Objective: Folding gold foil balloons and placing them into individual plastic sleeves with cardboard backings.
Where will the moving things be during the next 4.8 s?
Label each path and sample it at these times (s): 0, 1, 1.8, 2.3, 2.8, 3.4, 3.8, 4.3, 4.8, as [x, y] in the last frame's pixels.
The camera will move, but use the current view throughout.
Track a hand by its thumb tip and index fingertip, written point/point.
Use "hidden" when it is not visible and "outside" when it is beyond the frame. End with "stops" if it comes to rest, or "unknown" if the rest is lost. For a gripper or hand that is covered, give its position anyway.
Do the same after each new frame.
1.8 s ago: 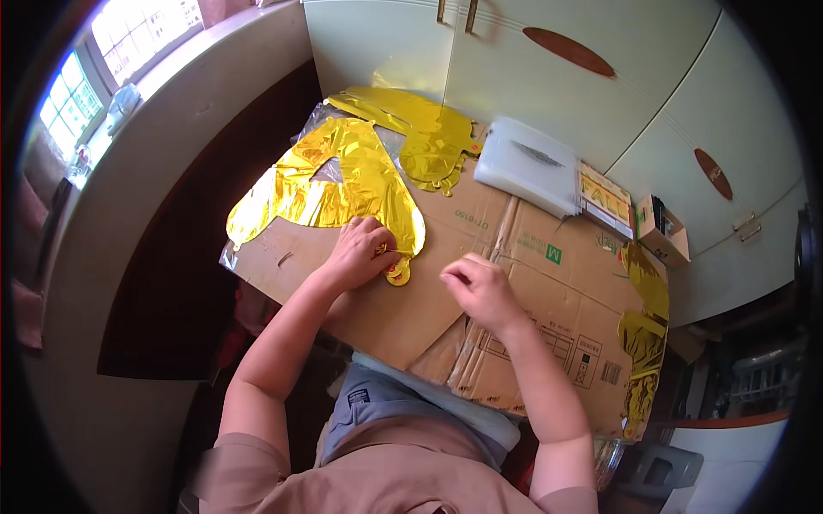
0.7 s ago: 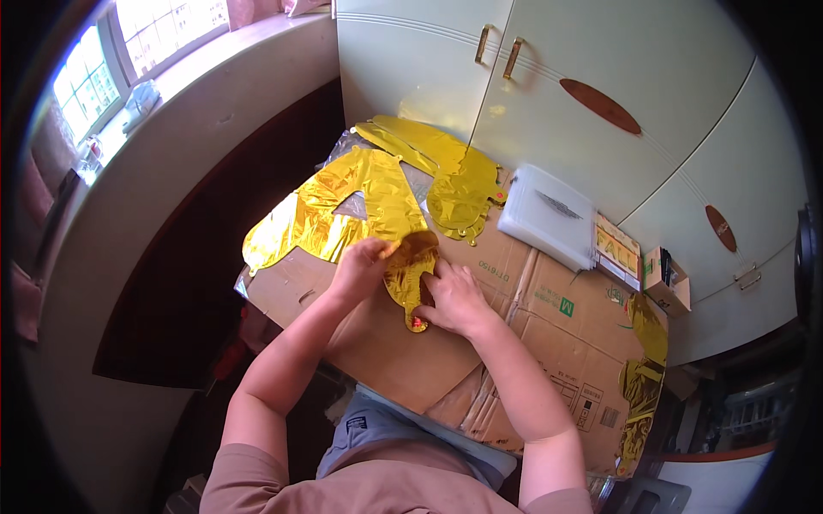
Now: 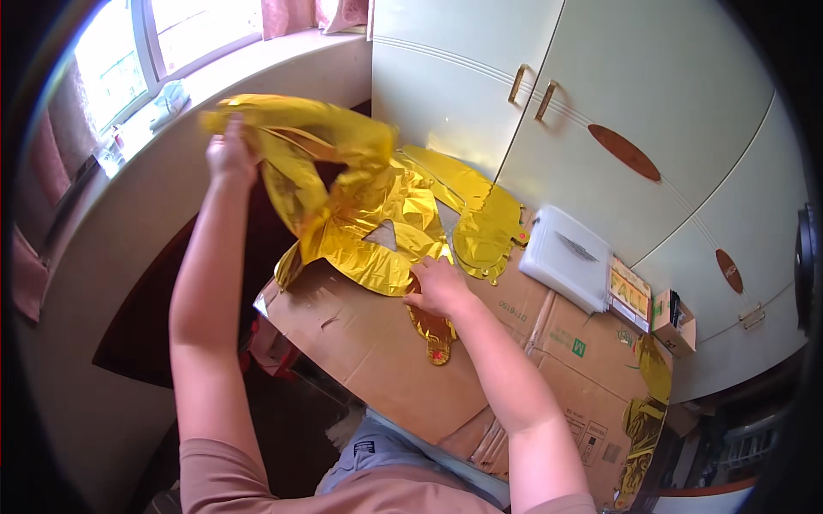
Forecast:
gold foil letter A balloon: [315, 148] [475, 294] [534, 384] [520, 379] stops
gold foil letter L balloon: [478, 206] [478, 206] [478, 206] [478, 206] [476, 189] [474, 189] [477, 189] [473, 184] [457, 166]
left hand: [242, 114]/[239, 122] [528, 413]/[536, 396] [476, 411]/[481, 393] [509, 245]/[511, 234] [515, 236]/[511, 231] [512, 242]/[515, 242] [515, 233]/[513, 230] [504, 186]/[499, 188] [469, 136]/[461, 126]
right hand: [409, 301]/[420, 274] [580, 317]/[531, 328] [592, 394]/[603, 379] [603, 358]/[607, 348] [582, 322]/[585, 313] [544, 255]/[542, 251] [541, 252]/[540, 248] [519, 249]/[517, 251] [484, 238]/[492, 226]

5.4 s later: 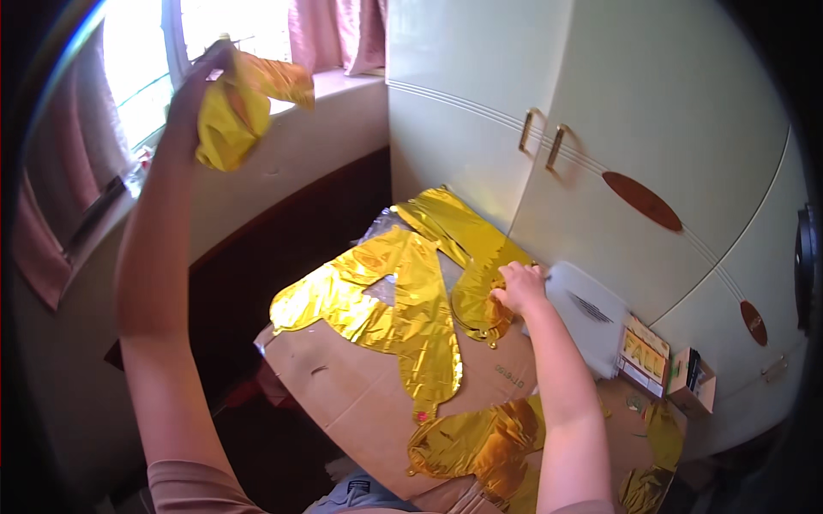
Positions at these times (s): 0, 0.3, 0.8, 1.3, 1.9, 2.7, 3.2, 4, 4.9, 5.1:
gold foil letter L balloon: [242, 103] [346, 279] outside outside [558, 445] [553, 462] [552, 462] [552, 461] [553, 449] [553, 449]
gold foil letter F balloon: [658, 463] [658, 463] [658, 463] [658, 463] [658, 463] [658, 463] [658, 463] [658, 463] [645, 471] [642, 476]
left hand: [228, 50]/[237, 49] [416, 154]/[456, 124] [670, 355]/[679, 290] [548, 501]/[547, 496] [529, 444]/[529, 410] [499, 485]/[511, 457] [519, 483]/[533, 452] [514, 475]/[529, 448] outside outside
right hand: [496, 292]/[506, 275] [504, 288]/[526, 223] [657, 444]/[653, 418] [673, 483]/[667, 457] [625, 426]/[623, 428] [621, 431]/[619, 434] [618, 433]/[615, 436] [626, 432]/[623, 435] outside outside

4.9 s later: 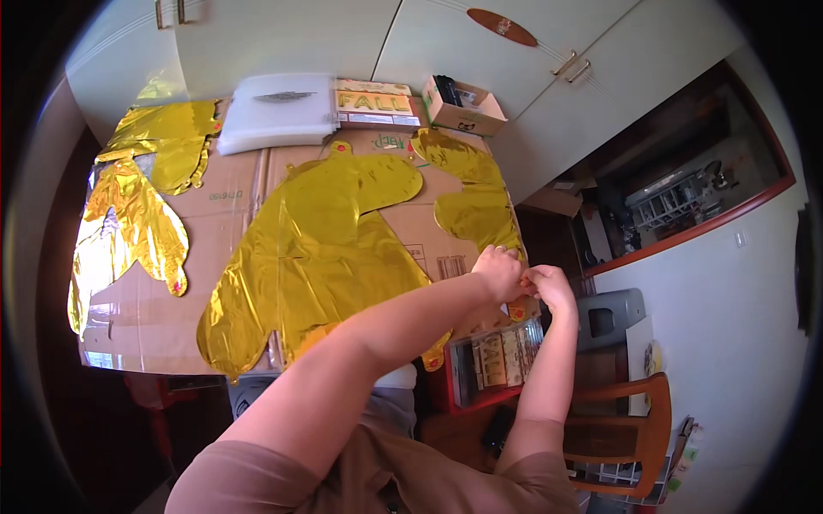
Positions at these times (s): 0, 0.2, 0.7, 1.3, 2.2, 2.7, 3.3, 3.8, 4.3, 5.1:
gold foil letter F balloon: [478, 206] [483, 213] [480, 207] [488, 190] [450, 7] outside [313, 229] [435, 246] [388, 172] [348, 257]
left hand: [517, 287]/[510, 276] [513, 288]/[507, 279] [520, 254]/[510, 249] [511, 188]/[508, 193] outside unknown
right hand: [527, 269]/[523, 277] [530, 277]/[526, 282] [515, 286]/[530, 279] [501, 258]/[506, 246] [461, 200]/[471, 183] [425, 139]/[406, 129] [516, 149]/[511, 130] [439, 134]/[435, 130] [389, 42]/[380, 48] [358, 165]/[355, 160]

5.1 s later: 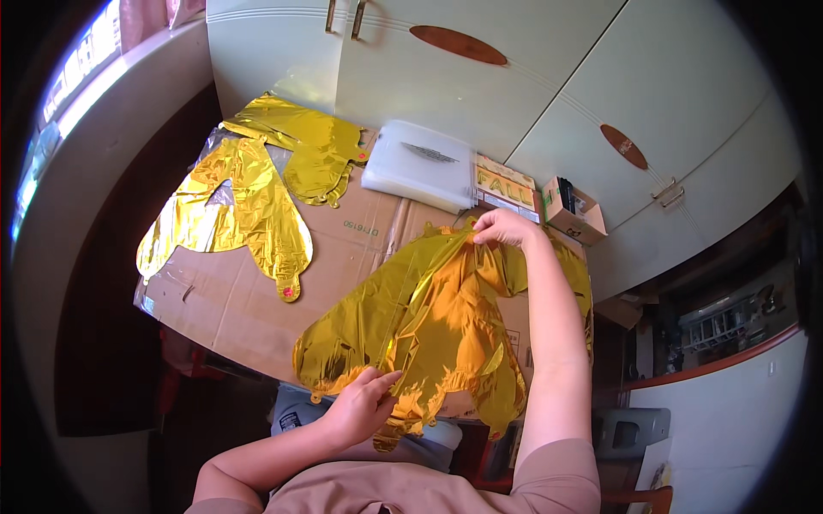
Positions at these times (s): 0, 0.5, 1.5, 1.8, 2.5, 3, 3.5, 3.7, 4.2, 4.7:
gold foil letter A balloon: [354, 328] [354, 328] [354, 328] [348, 328] [468, 381] [472, 371] [476, 371] [475, 370] [456, 360] [454, 360]
gold foil letter F balloon: [450, 321] [440, 324] [431, 326] [431, 330] [417, 345] [412, 349] stops
left hand: [391, 400]/[398, 372] [391, 397]/[391, 364] [383, 415]/[377, 375] [322, 385]/[299, 344] [363, 376]/[352, 318] [373, 321]/[372, 290] [397, 356]/[405, 316] [397, 358]/[406, 317] [397, 363]/[410, 323] [390, 355]/[405, 322]
right hand: [478, 241]/[476, 235] [465, 234]/[461, 223] [461, 233]/[457, 224] [464, 228]/[462, 214] [431, 304]/[431, 286] [432, 298]/[431, 285] [431, 293]/[429, 279] [423, 278]/[426, 264] [411, 274]/[411, 256] [411, 268]/[412, 251]

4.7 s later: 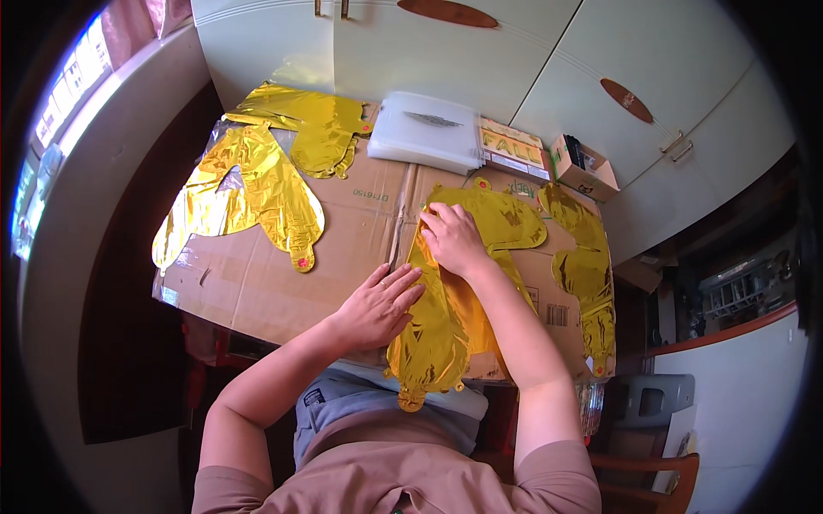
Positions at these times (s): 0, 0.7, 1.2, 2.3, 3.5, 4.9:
gold foil letter A balloon: [473, 321] [470, 323] [476, 323] [514, 320] [509, 310] [452, 306]
gold foil letter L balloon: [508, 221] [508, 221] [508, 221] [502, 225] [473, 225] [463, 237]
gold foil letter F balloon: [433, 315] [430, 313] [432, 309] [452, 297] [447, 304] [444, 304]
left hand: [409, 319]/[421, 284] [388, 365]/[405, 346] [419, 288]/[429, 268] [411, 311]/[432, 261] stops
right hand: [423, 232]/[423, 215] [420, 231]/[422, 212] [421, 230]/[423, 212] [531, 213]/[540, 219] [538, 349]/[548, 351] [470, 286]/[483, 252]

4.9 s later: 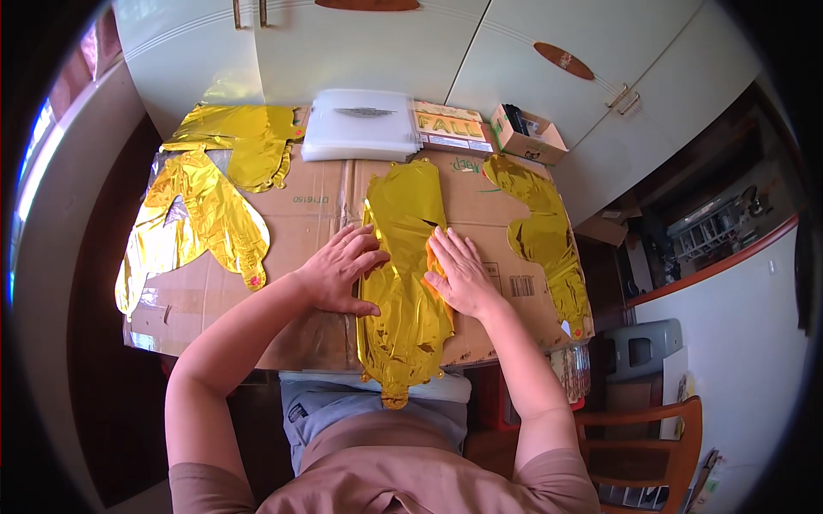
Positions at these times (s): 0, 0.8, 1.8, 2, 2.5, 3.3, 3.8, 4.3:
left hand: [375, 311]/[386, 254] [377, 311]/[388, 253] [390, 304]/[388, 252] [389, 306]/[386, 254] [389, 302]/[386, 254] [394, 303]/[405, 253] stops
right hand: [427, 272]/[435, 236] [433, 262]/[437, 231] [414, 294]/[419, 260] [428, 268]/[433, 237] [432, 247]/[438, 221] [436, 250]/[442, 218] [437, 263]/[439, 230] [413, 309]/[418, 267]

